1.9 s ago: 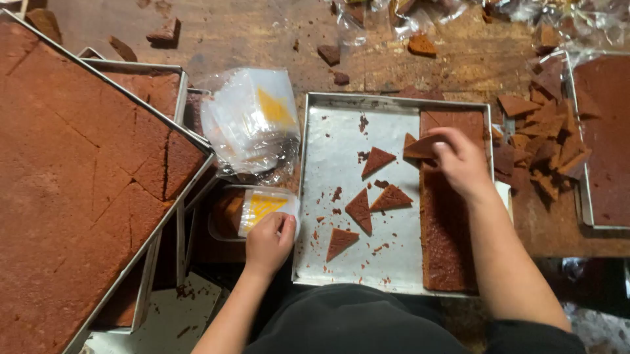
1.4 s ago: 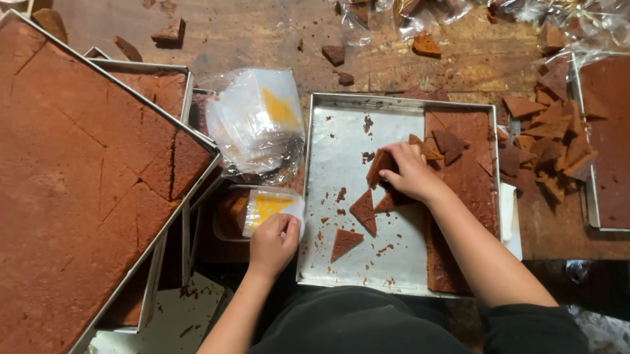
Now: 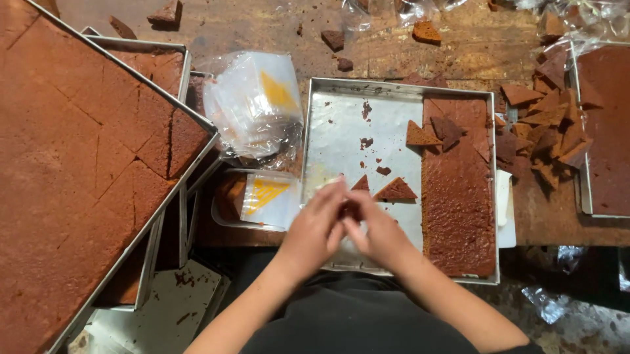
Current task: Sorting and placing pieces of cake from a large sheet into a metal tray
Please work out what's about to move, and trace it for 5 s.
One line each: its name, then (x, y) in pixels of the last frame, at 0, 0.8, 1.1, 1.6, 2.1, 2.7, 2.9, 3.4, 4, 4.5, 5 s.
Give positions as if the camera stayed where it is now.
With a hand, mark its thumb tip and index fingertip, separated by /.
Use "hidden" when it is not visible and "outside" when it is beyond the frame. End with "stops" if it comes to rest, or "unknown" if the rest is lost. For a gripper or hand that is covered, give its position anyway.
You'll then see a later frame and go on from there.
dark triangular cake piece: (448, 132) (448, 132) (448, 132) (448, 132) (448, 132) (389, 184) (386, 186) (378, 191) (368, 182) hidden hidden
orange-brown triangular cake piece: (420, 136) (402, 161) (390, 193) (364, 202) hidden hidden hidden hidden hidden hidden hidden
triangular cake piece: (396, 192) (396, 192) (388, 198) (364, 204) hidden hidden hidden hidden hidden hidden hidden
triangular cake piece: (361, 184) (361, 184) (361, 184) (361, 184) (361, 184) (361, 184) (358, 200) (365, 194) (367, 181) hidden hidden
dark triangular cake piece: hidden hidden hidden hidden hidden (448, 123) (448, 123) (448, 123) (448, 123) (448, 123) (385, 172)
left hand: (341, 219)/(347, 187) (289, 216)/(292, 208) (287, 210)/(294, 196) (314, 225)/(321, 193) (344, 244)/(360, 225) (292, 215)/(299, 211) (292, 215)/(302, 209) (299, 216)/(306, 198) (300, 205)/(310, 187) (292, 228)/(292, 222) (299, 220)/(293, 214)
right hand: (341, 220)/(342, 190) (409, 167)/(400, 156) (398, 204)/(403, 190) (370, 220)/(376, 203) (398, 220)/(369, 208) (396, 192)/(382, 179) (363, 198)/(347, 194) (370, 201)/(378, 182) (387, 193)/(365, 173) (365, 195)/(363, 184) (379, 186)/(387, 171)

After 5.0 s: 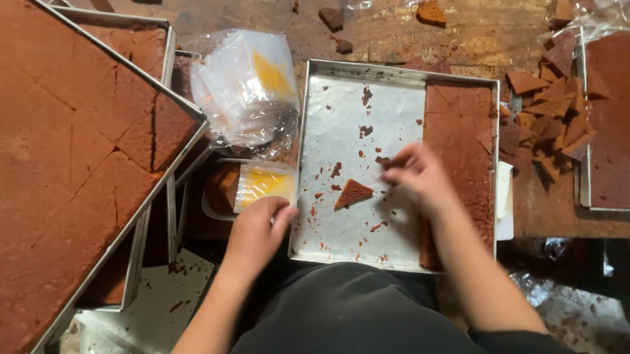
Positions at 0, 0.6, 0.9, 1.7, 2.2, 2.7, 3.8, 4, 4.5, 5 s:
triangular cake piece: (352, 194) (351, 208) (341, 211) hidden hidden hidden hidden hidden hidden hidden
dark triangular cake piece: (387, 162) (351, 204) (340, 207) hidden hidden hidden hidden hidden hidden hidden
rough rectangular cake slab: hidden hidden hidden (452, 244) (452, 244) (379, 239) (338, 232) stops
thick cake wedge: hidden hidden hidden hidden hidden hidden (390, 149) (382, 133) stops
thick cake piece: hidden hidden hidden hidden hidden hidden (396, 182) (383, 166) (409, 163) (394, 178)
left hand: (294, 211)/(288, 205) (284, 212)/(288, 205) (289, 221)/(300, 197) (292, 202)/(278, 202) (285, 195)/(285, 198) (288, 190)/(284, 197) (266, 197)/(270, 185) (280, 198)/(273, 193) (274, 205)/(290, 185) (301, 203)/(307, 175)
right hand: (379, 177)/(388, 161) (363, 214)/(361, 195) (348, 222)/(351, 203) (463, 228)/(469, 198) (454, 282)/(488, 243) (409, 262)/(407, 237) (425, 168)/(395, 175) (404, 190)/(402, 160) (421, 180)/(432, 159) (413, 202)/(389, 177)

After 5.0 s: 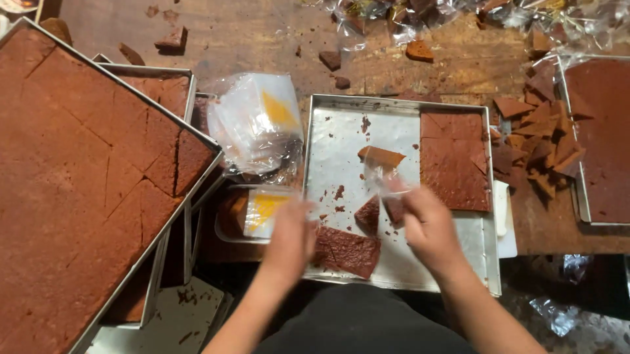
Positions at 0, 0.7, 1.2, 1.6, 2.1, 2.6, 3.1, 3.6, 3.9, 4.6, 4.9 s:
rough rectangular cake slab: (346, 252) (346, 252) (346, 252) (346, 252) (346, 252) (324, 245) (329, 208) (316, 213) (356, 202) hidden hidden
triangular cake piece: (368, 213) (323, 214) hidden hidden hidden hidden hidden hidden hidden hidden hidden
triangular cake piece: (399, 206) (399, 206) (399, 206) (360, 206) hidden hidden hidden hidden hidden hidden hidden
cake wedge: hidden hidden hidden hidden hidden hidden hidden (355, 204) (355, 204) (331, 212) (360, 223)
left hand: (308, 223)/(312, 197) (310, 230)/(319, 193) (293, 237)/(295, 232) (299, 224)/(313, 209) (303, 218)/(300, 201) (295, 225)/(296, 219) (292, 219)/(301, 208) (305, 227)/(308, 191) (317, 236)/(331, 220) (310, 230)/(318, 198) (335, 245)/(349, 233)
right hand: (410, 218)/(387, 196) (345, 229)/(324, 216) (421, 182)/(410, 167) (368, 215)/(356, 194) (395, 177)/(403, 135) (330, 271)/(316, 240) (333, 215)/(333, 192) (335, 233)/(307, 210) (364, 197)/(345, 204) (353, 235)/(328, 205) (369, 229)/(339, 221)

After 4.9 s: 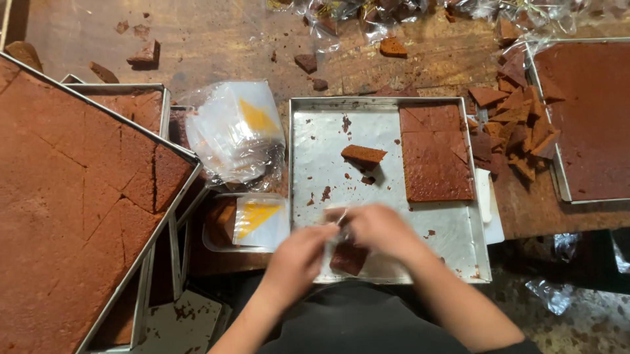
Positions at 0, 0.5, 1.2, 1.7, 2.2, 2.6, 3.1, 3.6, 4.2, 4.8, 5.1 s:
thick cake wedge: (363, 156) (363, 156) (363, 156) (363, 156) (363, 156) (363, 156) (363, 156) (366, 165) (381, 203) hidden hidden
small rough cake piece: (349, 257) (349, 253) (320, 234) hidden hidden hidden hidden hidden hidden hidden hidden
triangular cake piece: hidden hidden hidden (360, 248) (384, 231) (359, 208) (366, 171) hidden hidden hidden hidden
square cake piece: hidden hidden hidden hidden hidden hidden hidden hidden hidden (370, 190) (323, 209)
thick cake piece: hidden hidden hidden hidden hidden hidden hidden hidden hidden (394, 197) (382, 210)
left hand: (324, 248)/(336, 235) (272, 237)/(281, 226) (309, 243)/(315, 208) (289, 241)/(288, 223) (275, 228)/(267, 234) (307, 240)/(315, 212) (298, 231)/(294, 222) (288, 246)/(295, 236) (344, 256)/(354, 231) (324, 263)/(328, 255) (280, 229)/(279, 220)
right hand: (356, 229)/(327, 223) (351, 276)/(347, 247) (340, 248)/(324, 229) (439, 195)/(506, 165) (380, 244)/(385, 230) (358, 222)/(358, 204) (389, 188)/(397, 141) (355, 174)/(363, 143) (393, 205)/(373, 202) (390, 218)/(398, 184) (391, 210)/(372, 195)

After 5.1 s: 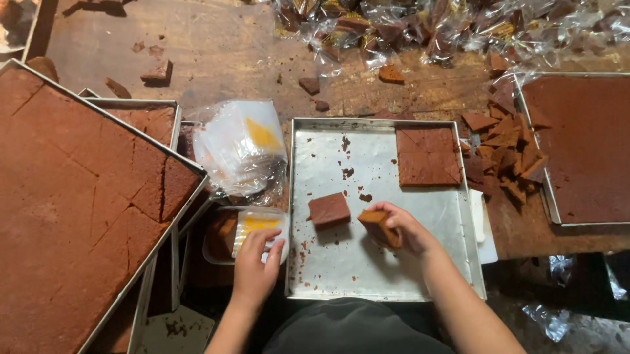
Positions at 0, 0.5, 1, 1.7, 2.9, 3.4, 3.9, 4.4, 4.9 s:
square cake piece: (329, 209) (329, 209) (329, 209) (329, 209) (332, 206) (323, 252) hidden hidden hidden
thick cake piece: (379, 226) (389, 213) (332, 249) hidden hidden hidden hidden hidden hidden
triangular cake piece: hidden (368, 243) (368, 243) (361, 261) hidden hidden hidden hidden hidden
triangular cake piece: hidden hidden hidden hidden hidden (334, 201) (331, 202) (299, 234) (309, 245)
left hand: (281, 242)/(279, 233) (276, 253)/(276, 250) (322, 271)/(334, 234) (280, 253)/(283, 245) (263, 255)/(267, 226) (318, 248)/(323, 226) (288, 256)/(282, 253) (288, 249)/(296, 211) (280, 259)/(294, 227)
right hand: (387, 226)/(369, 212) (385, 223)/(399, 208) (336, 264)/(329, 243) (364, 278)/(354, 249) (344, 223)/(344, 206) (326, 258)/(318, 248) (350, 226)/(320, 196) (324, 250)/(296, 230) (339, 258)/(315, 242)

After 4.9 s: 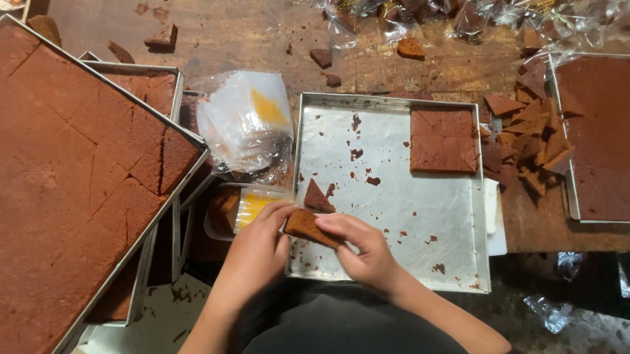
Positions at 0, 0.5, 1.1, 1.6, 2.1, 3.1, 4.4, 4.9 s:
triangular cake piece: (311, 228) (318, 207) hidden hidden hidden hidden hidden hidden
triangular cake piece: (316, 197) (314, 198) (311, 199) (316, 262) (327, 203) hidden hidden hidden
scored cake slab: (442, 154) (442, 154) (442, 154) (442, 154) (442, 154) (435, 153) (331, 193) (317, 227)
clear wrapper with yellow print: (264, 206) (315, 198) hidden hidden hidden hidden hidden hidden
left hand: (281, 240)/(297, 208) (322, 257)/(338, 220) (289, 231)/(283, 233) (280, 233)/(289, 208) (331, 262)/(351, 243) (281, 227)/(283, 210) (270, 235)/(277, 230) (300, 234)/(312, 200)
right hand: (342, 244)/(318, 225) (333, 236)/(338, 227) (322, 201)/(321, 188) (330, 276)/(321, 270) (339, 228)/(333, 194) (422, 133)/(449, 122) (344, 199)/(334, 186) (320, 237)/(311, 221)

